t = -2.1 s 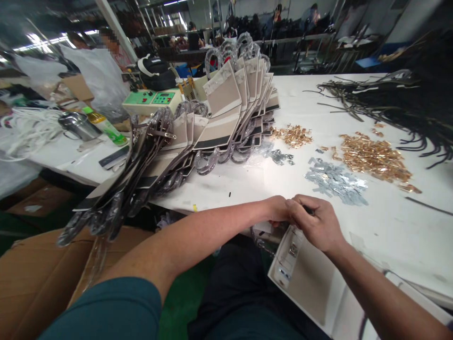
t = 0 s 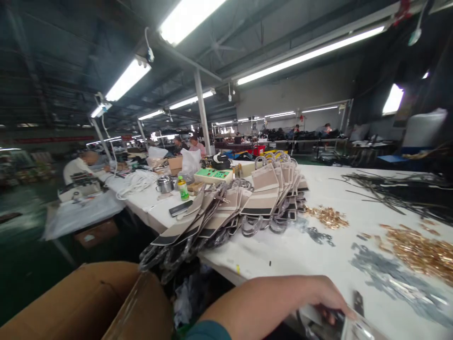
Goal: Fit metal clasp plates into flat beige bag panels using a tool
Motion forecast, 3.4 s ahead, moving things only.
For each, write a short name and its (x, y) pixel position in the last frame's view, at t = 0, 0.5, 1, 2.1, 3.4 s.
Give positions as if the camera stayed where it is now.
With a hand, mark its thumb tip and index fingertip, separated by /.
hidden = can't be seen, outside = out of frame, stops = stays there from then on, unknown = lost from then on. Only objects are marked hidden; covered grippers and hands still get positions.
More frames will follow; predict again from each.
beige and burgundy bag panel with handles: (357, 331) outside outside outside (381, 321)
left hand: (364, 322)/(353, 320) (333, 245)/(356, 270) (398, 272)/(384, 264) (374, 237)/(390, 244) (321, 277)/(341, 278)

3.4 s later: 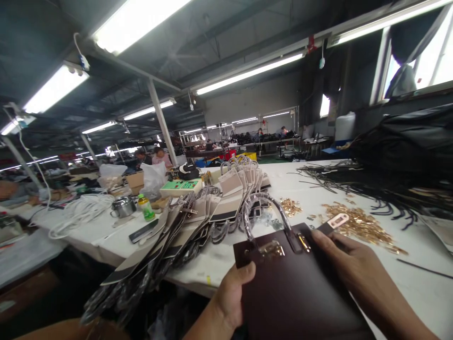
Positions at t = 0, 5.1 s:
left hand: (254, 271)/(273, 266) outside/(322, 337)

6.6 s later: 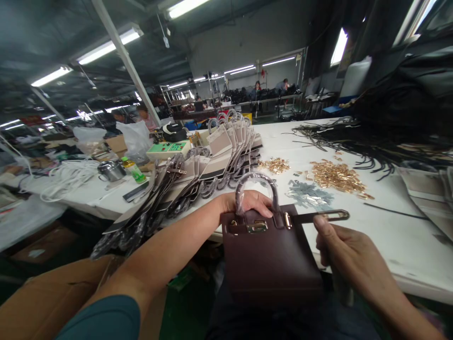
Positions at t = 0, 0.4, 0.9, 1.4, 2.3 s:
beige and burgundy bag panel with handles: (269, 260) (270, 256) (271, 264) (275, 271) (275, 274)
left hand: (273, 220)/(282, 220) (272, 221)/(280, 219) (278, 233)/(287, 225) (291, 245)/(289, 237) (292, 252)/(294, 244)
right hand: (312, 220)/(321, 253) (302, 230)/(296, 229) (301, 229)/(292, 218) (305, 234)/(298, 220) (309, 242)/(298, 230)

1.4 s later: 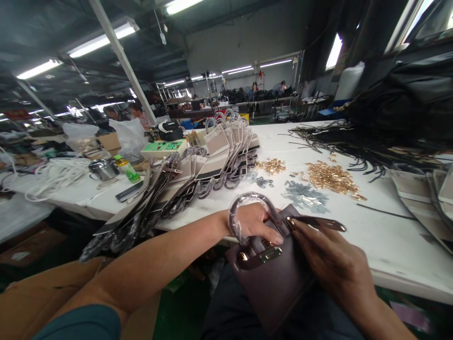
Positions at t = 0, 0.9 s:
right hand: (302, 236)/(295, 222) (306, 244)/(295, 232)

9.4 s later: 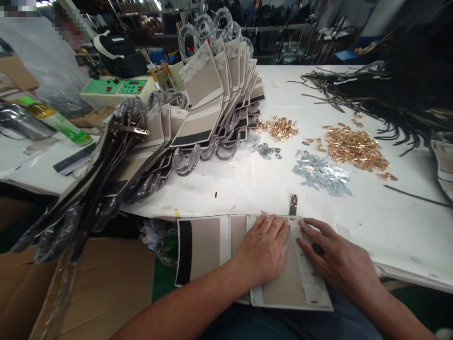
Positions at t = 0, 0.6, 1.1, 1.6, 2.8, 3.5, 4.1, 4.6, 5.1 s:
dark metal hand tool: (318, 248) (315, 250) (319, 239) (349, 190) (308, 221) (342, 238) (314, 233) (318, 241) (305, 230)
left hand: (290, 248)/(290, 225) (289, 245)/(292, 224) (288, 247)/(292, 225) (287, 250)/(290, 227) (288, 234)/(290, 226) (292, 234)/(293, 230) (292, 232)/(295, 230) (295, 228)/(283, 227) (292, 227)/(281, 224)
right hand: (303, 238)/(298, 224) (306, 239)/(298, 223) (310, 230)/(302, 219) (339, 190)/(338, 190) (296, 232)/(295, 233) (333, 198)/(334, 210) (317, 207)/(318, 229) (315, 213)/(318, 237) (290, 215)/(302, 240)

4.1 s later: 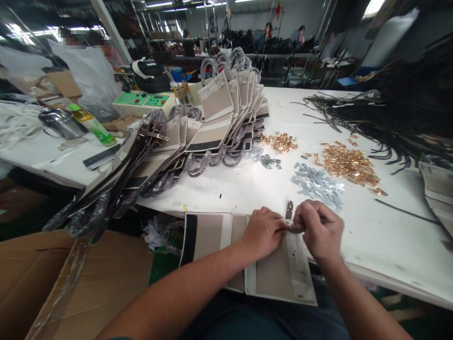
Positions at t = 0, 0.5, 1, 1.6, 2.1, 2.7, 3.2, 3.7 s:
dark metal hand tool: (301, 224) (304, 231) (294, 221) (314, 223) (301, 222) (299, 222) (285, 171) (283, 163)
left hand: (286, 230)/(289, 229) (289, 227)/(279, 227) (287, 226)/(278, 224) (287, 226)/(279, 225) (289, 227)/(279, 225) (284, 243)/(281, 225) (279, 268)/(285, 255) (274, 293)/(288, 250)
right hand: (304, 203)/(305, 222) (302, 207)/(305, 228) (282, 208)/(292, 230) (312, 203)/(316, 224) (303, 200)/(309, 222) (292, 204)/(296, 225) (278, 174)/(278, 173) (280, 167)/(281, 166)

